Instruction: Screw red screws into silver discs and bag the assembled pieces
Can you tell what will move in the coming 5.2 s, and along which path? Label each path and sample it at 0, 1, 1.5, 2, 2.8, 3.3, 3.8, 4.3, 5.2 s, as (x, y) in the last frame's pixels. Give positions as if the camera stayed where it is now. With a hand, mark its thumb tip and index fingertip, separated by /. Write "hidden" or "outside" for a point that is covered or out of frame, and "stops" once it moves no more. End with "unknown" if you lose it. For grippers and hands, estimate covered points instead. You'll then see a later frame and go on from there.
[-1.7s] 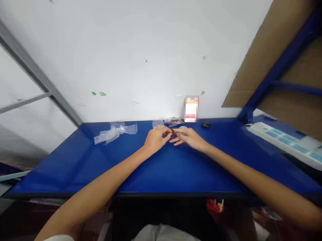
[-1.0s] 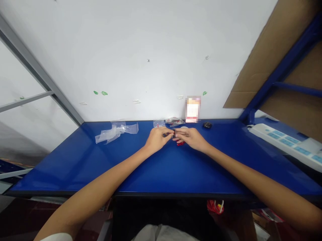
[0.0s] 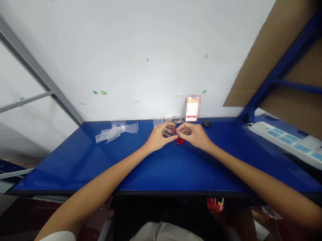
round silver disc: (173, 131) (170, 135) (162, 135) (155, 136) hidden hidden hidden hidden hidden
round silver disc: hidden hidden hidden hidden (184, 128) (177, 127) (174, 130) (175, 133) (172, 133)
small red screw: (176, 132) (174, 135) (163, 135) (157, 134) hidden hidden hidden hidden hidden
left hand: (178, 137)/(176, 126) (174, 136)/(174, 136) (162, 136)/(162, 136) (177, 142)/(182, 140) (171, 133)/(173, 133) (172, 129)/(172, 128) (172, 131)/(175, 130) (171, 132)/(173, 131) (169, 133)/(170, 132)
right hand: (177, 133)/(177, 132) (177, 136)/(175, 135) (183, 132)/(179, 132) (184, 131)/(179, 131) (185, 127)/(182, 127) (179, 134)/(175, 129) (176, 132)/(177, 125) (174, 133)/(173, 131) (173, 138)/(168, 129)

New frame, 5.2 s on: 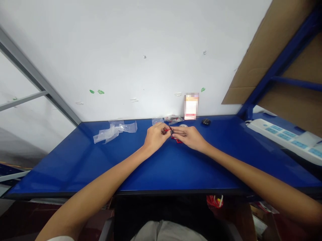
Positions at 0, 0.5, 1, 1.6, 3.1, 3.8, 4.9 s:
round silver disc: (172, 132) (172, 131) (173, 129) (171, 132) (166, 132) (166, 132) (166, 136)
small red screw: (169, 129) (169, 130) (172, 130) (176, 131) (166, 128) (166, 128) hidden
left hand: (168, 132)/(170, 131) (169, 131)/(170, 132) (175, 130)/(172, 129) (178, 136)/(178, 128) (166, 128)/(168, 132) (166, 129)/(168, 132) (165, 132)/(167, 135)
right hand: (173, 137)/(168, 128) (175, 136)/(168, 127) (176, 131)/(172, 127) (178, 131)/(176, 131) (196, 99)/(196, 94) stops

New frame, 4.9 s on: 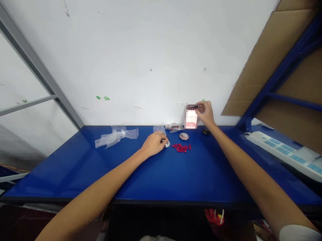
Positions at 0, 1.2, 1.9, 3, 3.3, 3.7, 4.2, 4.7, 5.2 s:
round silver disc: (167, 143) (167, 143) (162, 138) (166, 143) stops
round silver disc: (184, 136) (184, 136) (184, 136) (184, 136) (183, 136) (184, 136) (181, 130) (176, 132) (174, 138)
small red screw: hidden hidden hidden hidden hidden hidden (173, 145) (169, 135) (171, 137)
left hand: (167, 140)/(168, 142) (166, 141)/(168, 141) (159, 136)/(161, 137) (155, 141)/(155, 142) (162, 140)/(164, 139) (168, 142)/(170, 140) (174, 148)/(173, 148) (168, 136)/(169, 137) (170, 138)/(172, 136)
right hand: (197, 110)/(197, 105) (196, 111)/(198, 104) (182, 140)/(176, 138) (185, 139)/(181, 138) (186, 140)/(181, 139) (186, 135)/(181, 135) (185, 132)/(181, 132) (179, 138)/(178, 133) (173, 138)/(175, 132)

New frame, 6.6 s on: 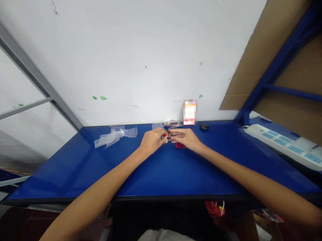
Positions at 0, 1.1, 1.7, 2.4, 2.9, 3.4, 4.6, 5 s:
round silver disc: (169, 135) (168, 134) (167, 133) (169, 135) (169, 132) (166, 137) (158, 140) (159, 143)
small red screw: (168, 135) (166, 134) (168, 134) (170, 135) (171, 132) (170, 137) hidden (157, 142)
left hand: (166, 136)/(167, 136) (165, 135)/(166, 136) (164, 135)/(164, 135) (168, 136)/(168, 137) (170, 132)/(169, 132) (172, 140)/(171, 139) (160, 135)/(158, 138) (162, 132)/(161, 135)
right hand: (170, 139)/(167, 132) (170, 140)/(166, 130) (171, 139)/(165, 129) (171, 137)/(168, 133) (174, 133)/(173, 134) (174, 137)/(172, 138) (177, 141)/(176, 142) (174, 136)/(173, 137)

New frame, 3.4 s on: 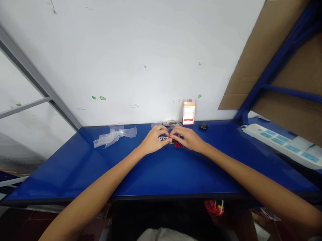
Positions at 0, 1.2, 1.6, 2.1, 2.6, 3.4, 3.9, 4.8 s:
round silver disc: (166, 137) (157, 140) (158, 143) stops
round silver disc: hidden hidden hidden hidden hidden (182, 132) (181, 132) (171, 133)
small red screw: (170, 137) hidden (157, 142) hidden hidden hidden hidden hidden
small red screw: hidden (176, 141) (174, 136) (171, 134) (171, 134) (168, 134) stops
left hand: (171, 139)/(170, 138) (159, 135)/(157, 138) (161, 132)/(160, 135) (171, 137)/(174, 134) (173, 136)/(174, 135) (169, 131)/(169, 132) (170, 135)/(171, 134) (169, 134)/(173, 132)
right hand: (173, 137)/(171, 138) (177, 141)/(176, 141) (174, 136)/(173, 137) (171, 135)/(175, 132) (171, 134)/(174, 133) (182, 130)/(182, 128) (183, 132)/(183, 131) (171, 133)/(174, 132)

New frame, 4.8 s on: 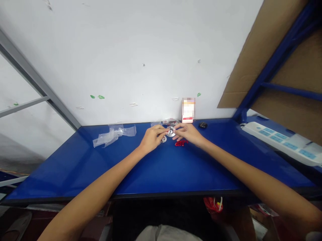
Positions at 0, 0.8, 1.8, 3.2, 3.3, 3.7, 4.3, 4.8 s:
round silver disc: (171, 132) (169, 133) (168, 134) (167, 133) (167, 133) (168, 133) (166, 135) (163, 133)
left hand: (168, 133)/(172, 131) (166, 134)/(168, 132) (166, 135)/(167, 135) (169, 133)/(167, 133) (169, 133)/(167, 134) (169, 132)/(169, 133) (168, 134)/(165, 137) (162, 133)/(158, 136)
right hand: (170, 132)/(173, 131) (169, 134)/(171, 132) (168, 137)/(170, 133) (170, 134)/(168, 132) (170, 134)/(168, 133) (173, 134)/(170, 133) (173, 135)/(170, 135) (172, 136)/(169, 137)

